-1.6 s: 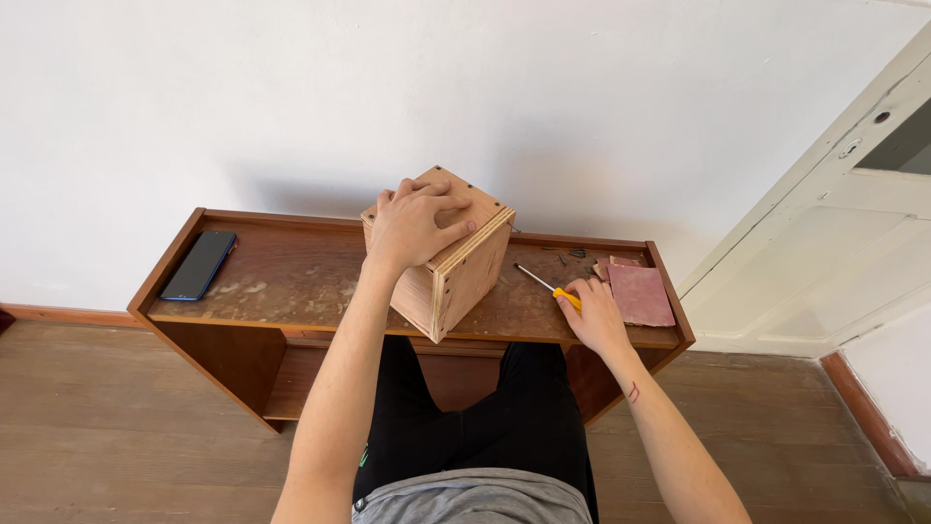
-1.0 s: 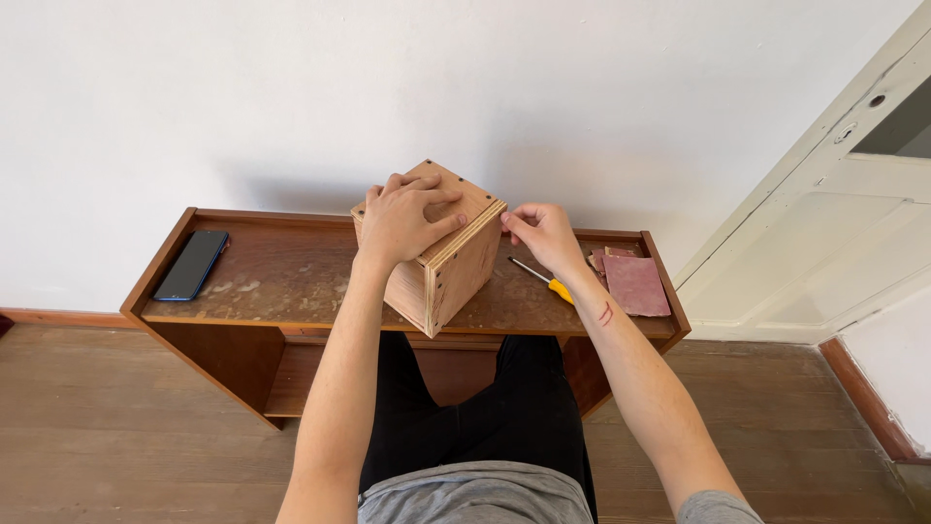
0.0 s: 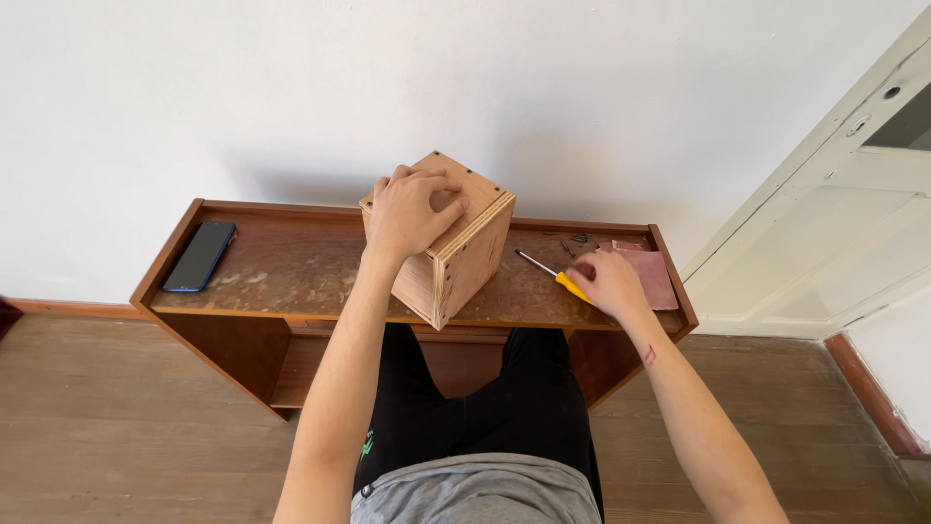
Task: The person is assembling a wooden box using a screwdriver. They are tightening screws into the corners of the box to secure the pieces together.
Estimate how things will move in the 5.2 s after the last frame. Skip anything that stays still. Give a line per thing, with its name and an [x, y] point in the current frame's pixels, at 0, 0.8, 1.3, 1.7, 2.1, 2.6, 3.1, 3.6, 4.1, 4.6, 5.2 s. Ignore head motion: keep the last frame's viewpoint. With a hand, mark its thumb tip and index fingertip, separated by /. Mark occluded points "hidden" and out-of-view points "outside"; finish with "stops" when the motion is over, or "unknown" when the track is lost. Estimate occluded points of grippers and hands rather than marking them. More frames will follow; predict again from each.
plywood box: [439, 236] [454, 237] [455, 238] [457, 237] [457, 236] [459, 237] [459, 234] [458, 235] [458, 235] [469, 214] [465, 218]
left hand: [464, 205]/[461, 193] [470, 220]/[466, 197] [469, 196]/[439, 169] [463, 199]/[441, 173] [464, 197]/[439, 175] [466, 198]/[441, 176] [466, 197]/[441, 177] [464, 197]/[439, 176] [466, 198]/[441, 177] [473, 184]/[452, 160] [473, 186]/[463, 164]
right hand: [571, 273]/[575, 267] [577, 279]/[574, 269] [581, 277]/[577, 269] [583, 277]/[579, 270] [579, 285]/[574, 274] [577, 292]/[574, 273] [577, 290]/[576, 275] [576, 291]/[566, 285] [576, 289]/[563, 300] [574, 288]/[568, 278] [580, 270]/[563, 283]

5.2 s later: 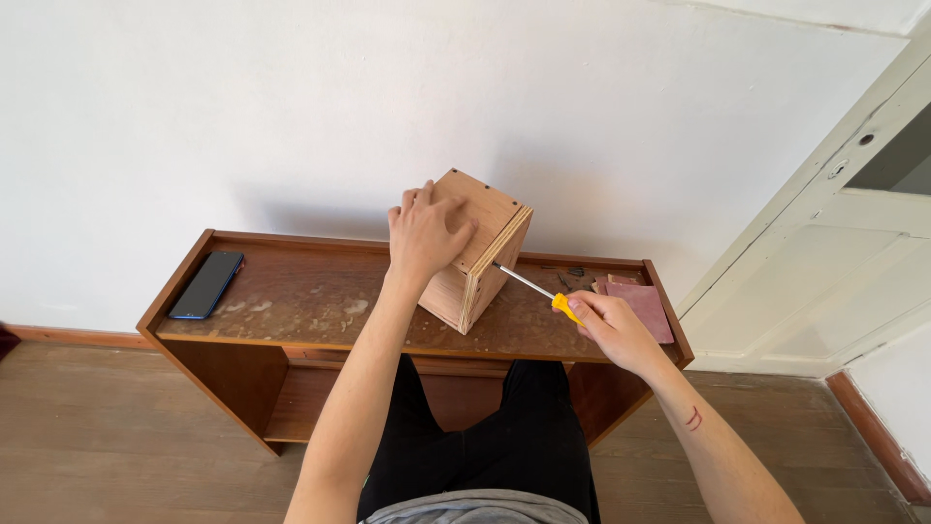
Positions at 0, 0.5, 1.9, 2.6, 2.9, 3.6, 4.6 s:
left hand: [470, 220]/[462, 200] [475, 234]/[480, 217] stops
right hand: [574, 301]/[557, 314] [568, 314]/[549, 307] [564, 325]/[560, 299] [557, 328]/[556, 303] [566, 323]/[556, 309] [567, 322]/[564, 299] [574, 304]/[553, 309]

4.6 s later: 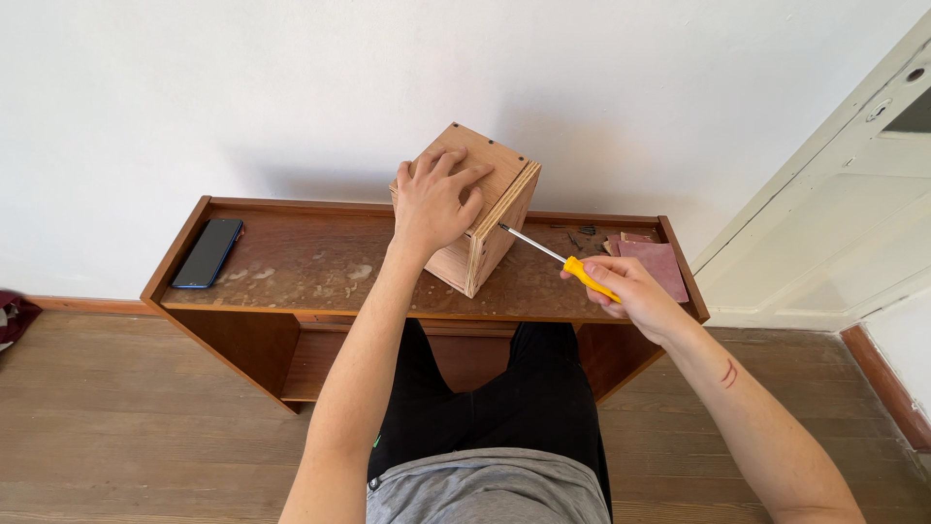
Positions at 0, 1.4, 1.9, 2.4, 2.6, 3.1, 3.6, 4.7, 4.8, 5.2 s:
right hand: [586, 264]/[563, 269] [575, 287]/[572, 262] [584, 273]/[565, 268] [586, 267]/[565, 263] [579, 281]/[573, 259] [580, 281]/[575, 258] [588, 268]/[572, 265] [585, 276]/[580, 258] stops

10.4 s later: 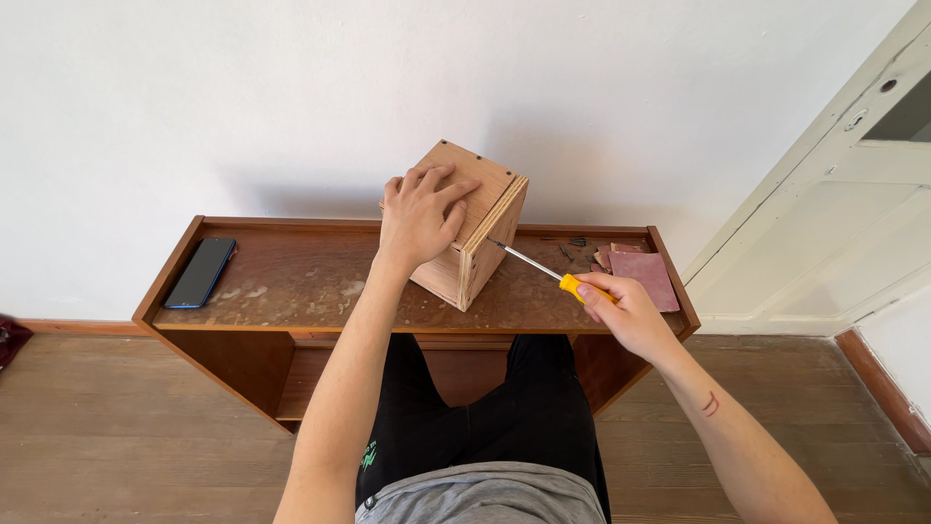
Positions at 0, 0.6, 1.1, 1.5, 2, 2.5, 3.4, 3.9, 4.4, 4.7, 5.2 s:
yellow-handled screwdriver: [566, 281] [568, 278] [562, 281] [559, 284] [563, 279] [563, 280] [568, 284] [564, 289] [578, 289] [561, 290] [547, 299]
right hand: [581, 288]/[564, 285] [576, 297]/[569, 287] [583, 291]/[572, 282] [587, 289]/[578, 280] [591, 285]/[577, 284] [579, 296]/[581, 275] [575, 298]/[579, 281] [577, 303]/[581, 280] [588, 298]/[591, 289] [572, 293]/[577, 289] [510, 243]/[493, 255]

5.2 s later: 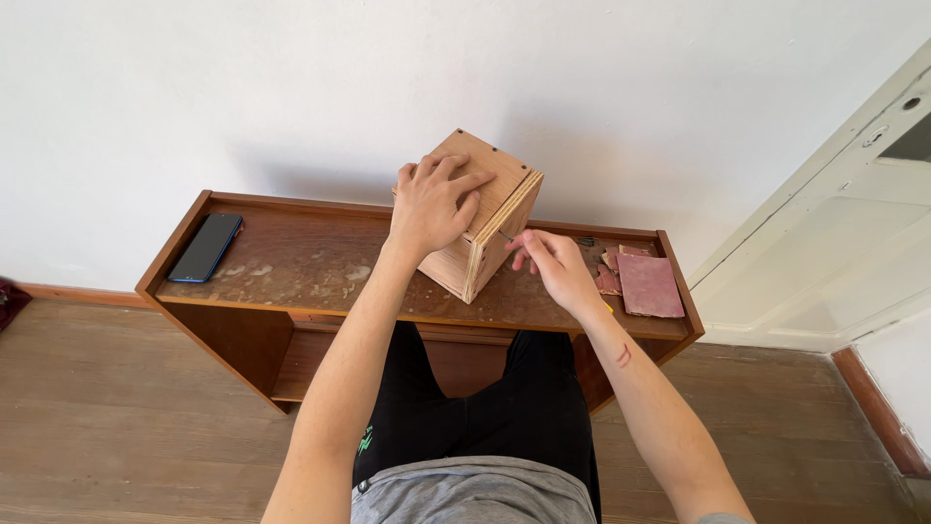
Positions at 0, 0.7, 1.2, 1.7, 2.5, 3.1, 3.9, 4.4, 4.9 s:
yellow-handled screwdriver: [607, 307] [607, 307] [607, 307] [550, 262] [441, 269] [609, 262] [669, 251] [613, 252] [607, 254]
small black screw: [506, 234] [560, 239] [583, 252] hidden hidden hidden hidden hidden hidden
right hand: [525, 234]/[506, 246] [563, 247]/[563, 249] [586, 259]/[590, 256] [583, 285]/[582, 279] [578, 293]/[576, 284] [570, 303]/[567, 288] [572, 298]/[566, 280] [573, 305]/[569, 280] [578, 303]/[572, 277]

